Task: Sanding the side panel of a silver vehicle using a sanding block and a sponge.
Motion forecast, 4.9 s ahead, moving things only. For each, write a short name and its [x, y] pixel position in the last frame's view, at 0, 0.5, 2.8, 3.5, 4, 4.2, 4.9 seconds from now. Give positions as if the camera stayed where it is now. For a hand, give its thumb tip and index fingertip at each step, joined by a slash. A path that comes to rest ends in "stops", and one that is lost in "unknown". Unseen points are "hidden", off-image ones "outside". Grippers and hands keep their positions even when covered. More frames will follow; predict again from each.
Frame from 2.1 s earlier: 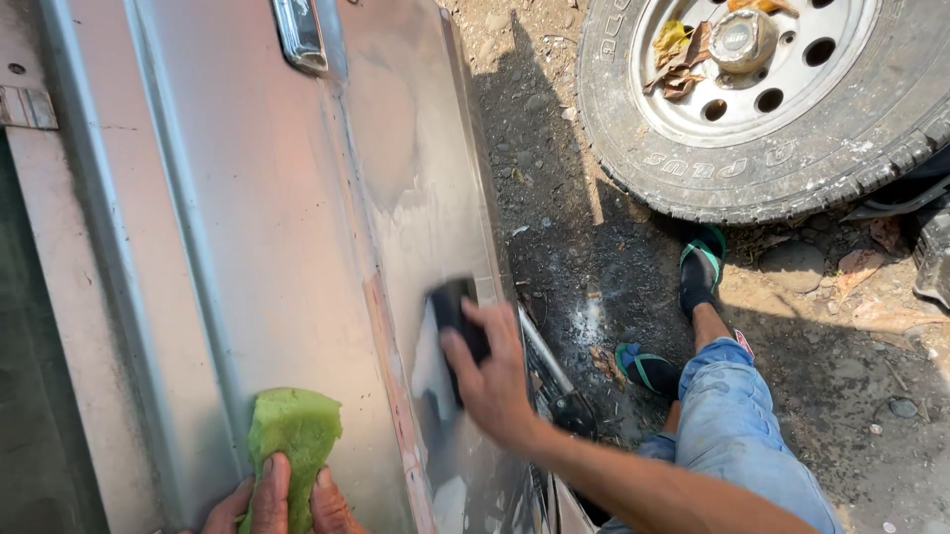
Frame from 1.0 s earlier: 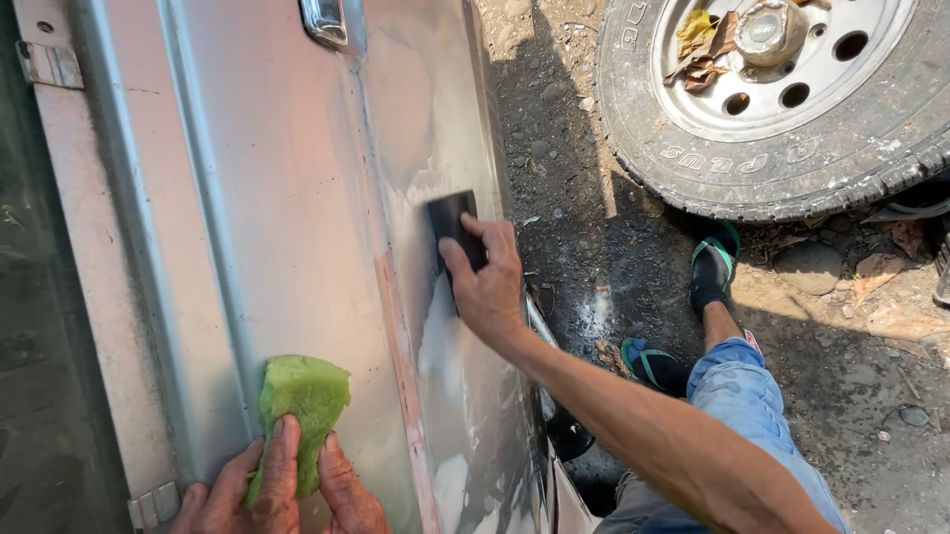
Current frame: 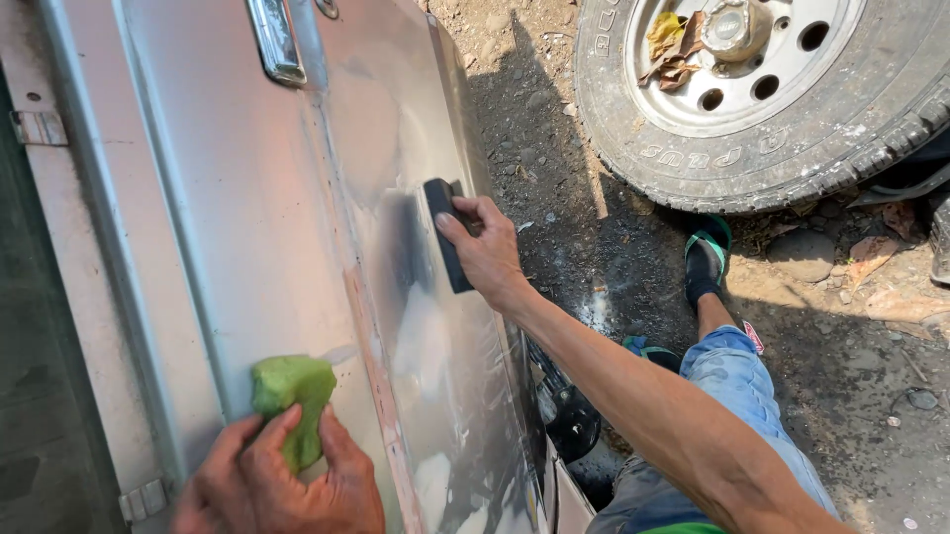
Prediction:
black sandpaper-wrapped sanding block: [450, 234] [505, 361] [451, 302] [432, 246] [425, 238] [457, 356] [449, 311]
green sponge: [294, 400] [481, 361] hidden hidden hidden [338, 427] [339, 430]
left hand: [327, 413]/[305, 405] [482, 399]/[482, 388] unknown
right hand: [441, 221]/[451, 203] [498, 359]/[508, 343] [441, 319]/[451, 292] [428, 283]/[440, 260] [420, 280]/[432, 251] [434, 344]/[446, 316] [433, 316]/[446, 292]

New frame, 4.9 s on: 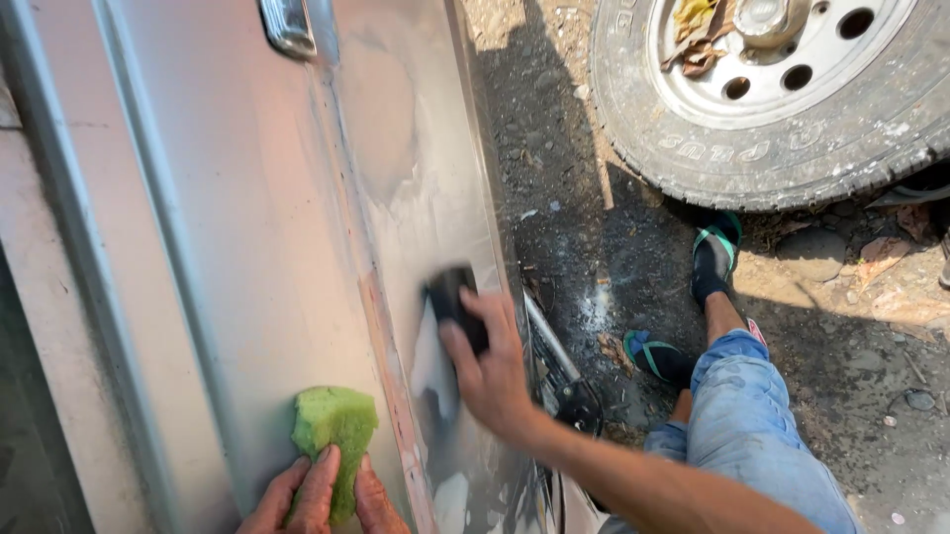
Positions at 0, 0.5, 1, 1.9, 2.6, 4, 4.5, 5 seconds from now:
black sandpaper-wrapped sanding block: [459, 314] [471, 398] [455, 351] [445, 276] [457, 333] [484, 387] [461, 314] [450, 237]
left hand: [350, 473]/[322, 452] [330, 466]/[309, 453] [327, 453]/[294, 448] [341, 450]/[316, 450] [338, 459]/[312, 448] [359, 472]/[336, 454] [353, 470]/[328, 452] [330, 459]/[328, 455]
right hand: [441, 320]/[456, 292] [452, 380]/[464, 346] [438, 352]/[452, 319] [433, 297]/[448, 268] [442, 338]/[454, 306] [462, 374]/[473, 341] [445, 329]/[459, 298] [441, 267]/[455, 240]

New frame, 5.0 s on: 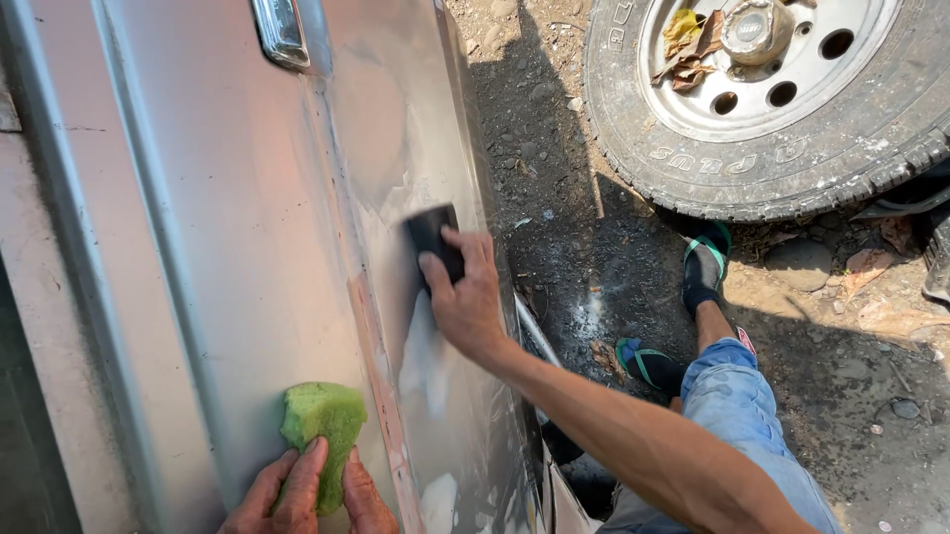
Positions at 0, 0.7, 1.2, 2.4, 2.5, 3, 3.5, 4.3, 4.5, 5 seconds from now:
black sandpaper-wrapped sanding block: [436, 249] [457, 383] [463, 380] [459, 363] [447, 297] [424, 247] [452, 277] [445, 274] [457, 381] [445, 305]
left hand: [314, 468]/[313, 466] [342, 459]/[315, 438] [350, 440]/[322, 427] [338, 464]/[320, 432] [341, 464]/[319, 434] [348, 470]/[322, 446] [354, 457]/[324, 438] [352, 454]/[324, 441] [351, 449]/[324, 438] [349, 447]/[327, 429]
right hand: [428, 278]/[442, 252] [440, 367]/[452, 335] [442, 364]/[452, 334] [441, 356]/[450, 324] [436, 320]/[444, 290] [427, 292]/[434, 258] [446, 302]/[454, 270] [434, 301]/[447, 270] [437, 378]/[446, 333] [435, 331]/[443, 292]

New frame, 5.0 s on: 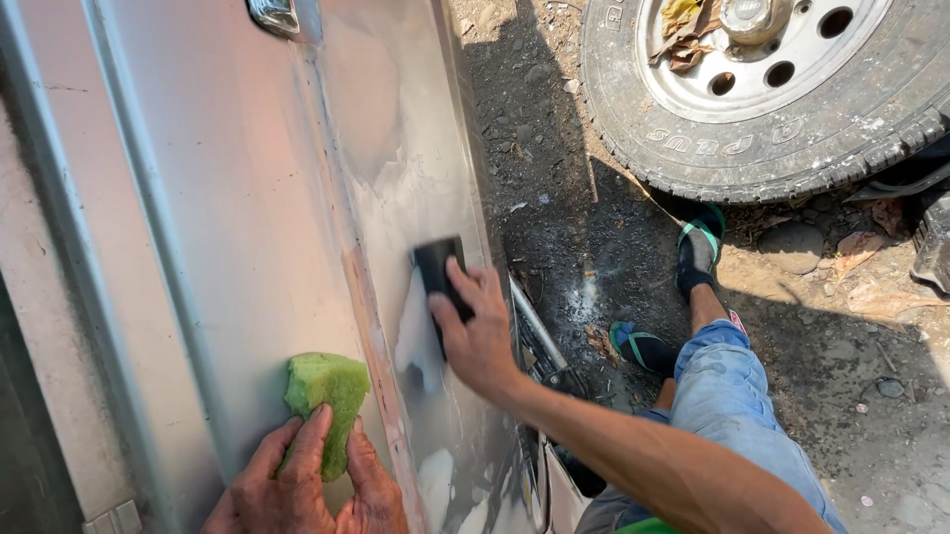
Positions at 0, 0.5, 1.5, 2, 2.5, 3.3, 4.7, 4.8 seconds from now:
black sandpaper-wrapped sanding block: [444, 288] [448, 249] [470, 396] [472, 366] [448, 271] [477, 436] [702, 274] [696, 285]
green sponge: [327, 402] [331, 396] [337, 412] [346, 422] [351, 412] [343, 416] [471, 280] [523, 388]
left hand: [350, 428]/[327, 410] [350, 439]/[331, 418] [357, 447]/[330, 430] [367, 457]/[342, 435] [375, 449]/[352, 431] [373, 434]/[359, 433] [476, 311]/[475, 302] [526, 417]/[524, 410]
right hand: [433, 314]/[442, 275] [439, 295]/[449, 256] [454, 381]/[459, 342] [454, 358]/[458, 321] [443, 298]/[448, 259] [475, 444]/[469, 394] [697, 277]/[684, 244] [684, 285]/[668, 253]

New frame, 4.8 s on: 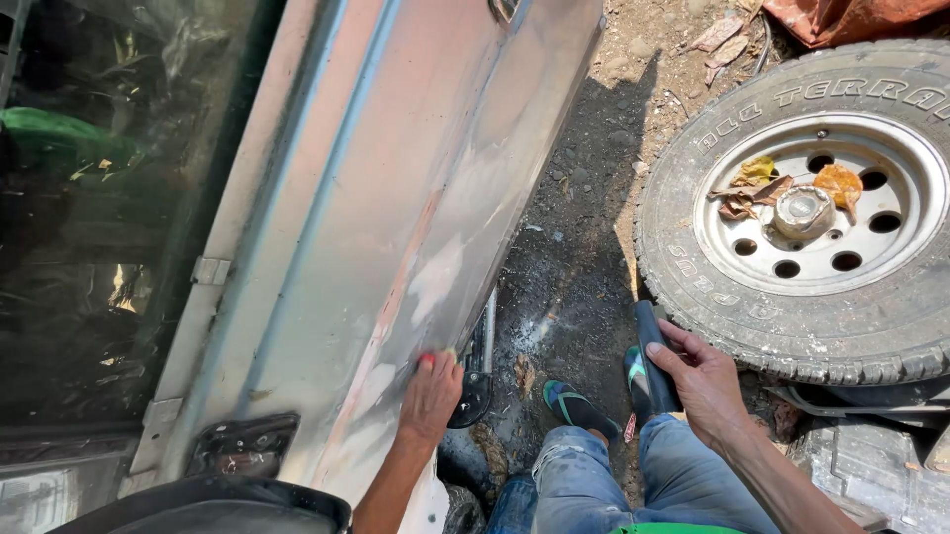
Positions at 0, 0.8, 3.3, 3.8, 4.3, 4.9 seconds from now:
black sandpaper-wrapped sanding block: [656, 359] [504, 456] hidden hidden [397, 464] [470, 478]
green sponge: [453, 356] [487, 471] hidden hidden [394, 488] [420, 458]
left hand: [439, 381]/[441, 373] [468, 452]/[483, 433] unknown
right hand: [650, 352]/[651, 323] [505, 439]/[489, 431] [445, 238]/[500, 189] [451, 262]/[498, 219] [409, 453]/[410, 408] [498, 473]/[478, 420]

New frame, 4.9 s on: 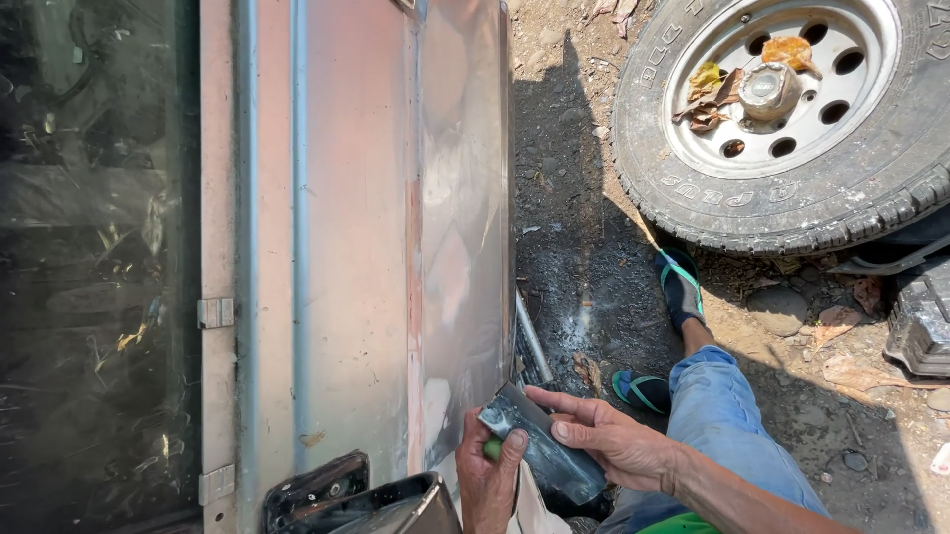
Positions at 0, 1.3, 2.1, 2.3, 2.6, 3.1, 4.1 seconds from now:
black sandpaper-wrapped sanding block: [542, 442] [487, 312] [562, 389] [565, 399] [567, 403] [573, 404] [563, 417]
green sponge: [493, 446] [423, 341] [524, 409] [541, 420] [565, 436] [563, 416] [559, 376]
left hand: [521, 431]/[511, 418] [447, 359]/[453, 325] [545, 389]/[555, 376] [539, 404]/[558, 394] [547, 418]/[557, 397] [546, 416]/[554, 397] [548, 404]/[552, 393]
right hand: [558, 423]/[528, 393] [487, 300]/[497, 259] [583, 388]/[571, 355] [585, 394]/[565, 372] [569, 395]/[558, 383] [577, 385]/[565, 383] [579, 404]/[559, 380]

